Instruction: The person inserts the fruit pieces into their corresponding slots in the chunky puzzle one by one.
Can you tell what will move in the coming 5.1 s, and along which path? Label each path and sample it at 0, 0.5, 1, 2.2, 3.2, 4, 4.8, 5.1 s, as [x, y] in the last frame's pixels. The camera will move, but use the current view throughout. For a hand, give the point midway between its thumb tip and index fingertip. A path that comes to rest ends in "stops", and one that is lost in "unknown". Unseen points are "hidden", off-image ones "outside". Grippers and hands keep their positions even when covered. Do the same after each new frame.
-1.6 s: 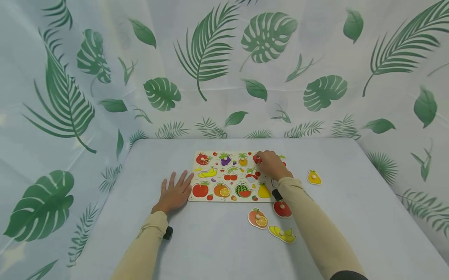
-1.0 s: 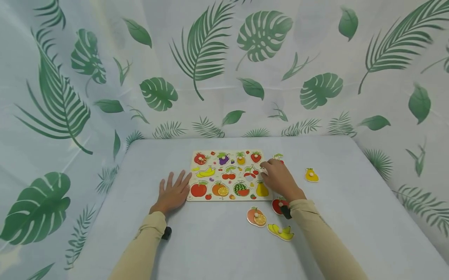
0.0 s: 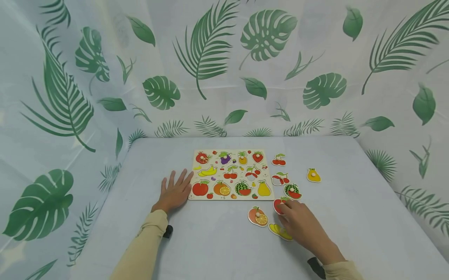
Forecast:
yellow banana puzzle piece: [280, 232] [279, 229] [279, 230] [268, 213] [251, 195] [235, 184] [220, 176] [214, 174]
right hand: [285, 215] [286, 232] [286, 232] [277, 213] [259, 195] [241, 183] [226, 173] [222, 173]

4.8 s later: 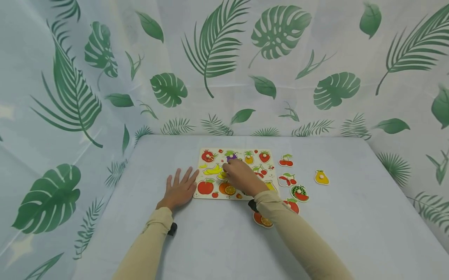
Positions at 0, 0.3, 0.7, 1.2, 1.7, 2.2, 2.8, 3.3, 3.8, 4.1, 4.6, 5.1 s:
yellow banana puzzle piece: [226, 176] [220, 174] [215, 173] stops
right hand: [232, 173] [228, 173] [224, 171] [219, 170] [216, 171] [217, 170] [227, 170] [250, 169] [278, 169] [293, 170] [302, 165] [293, 161]

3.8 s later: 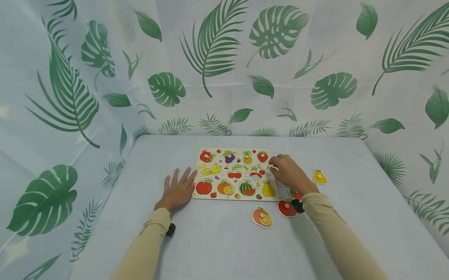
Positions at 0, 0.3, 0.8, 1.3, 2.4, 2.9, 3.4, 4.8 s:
red cherry puzzle piece: [284, 160] [284, 160] [284, 160] [283, 160] [282, 161] [282, 158] [273, 156] [235, 172]
right hand: [276, 168] [291, 169] [300, 165] [291, 161] [289, 160] [289, 157] [278, 154] [242, 170]

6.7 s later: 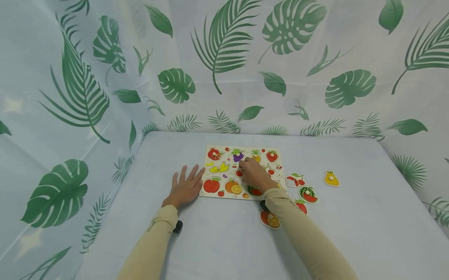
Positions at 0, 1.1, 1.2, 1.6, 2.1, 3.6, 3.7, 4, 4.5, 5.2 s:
red and white lychee puzzle piece: [295, 180] [295, 180] [295, 180] [295, 180] [295, 180] [294, 177] [292, 176] [285, 175] [275, 174] [265, 174]
right hand: [247, 171] [260, 169] [265, 169] [284, 170] [302, 174] [300, 177] [299, 175] [292, 173] [283, 171] [272, 171]

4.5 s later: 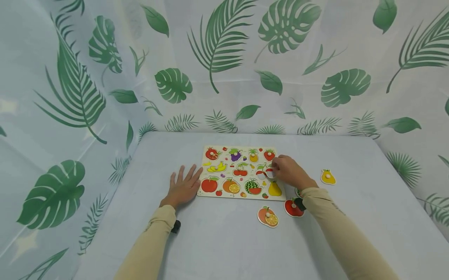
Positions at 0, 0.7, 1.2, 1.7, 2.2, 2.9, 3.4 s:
red and white lychee puzzle piece: [272, 173] [263, 173] [262, 173] [262, 173] stops
right hand: [280, 170] [270, 170] [269, 170] [269, 170] [269, 170] [269, 171] [282, 171]

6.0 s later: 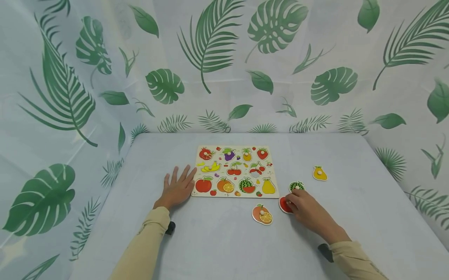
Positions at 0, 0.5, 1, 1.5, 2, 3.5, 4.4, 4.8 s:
red apple puzzle piece: [288, 204] [286, 200] [277, 192] [258, 185] [238, 182] [202, 184] stops
right hand: [294, 205] [293, 201] [283, 193] [264, 186] [244, 182] [208, 182] stops

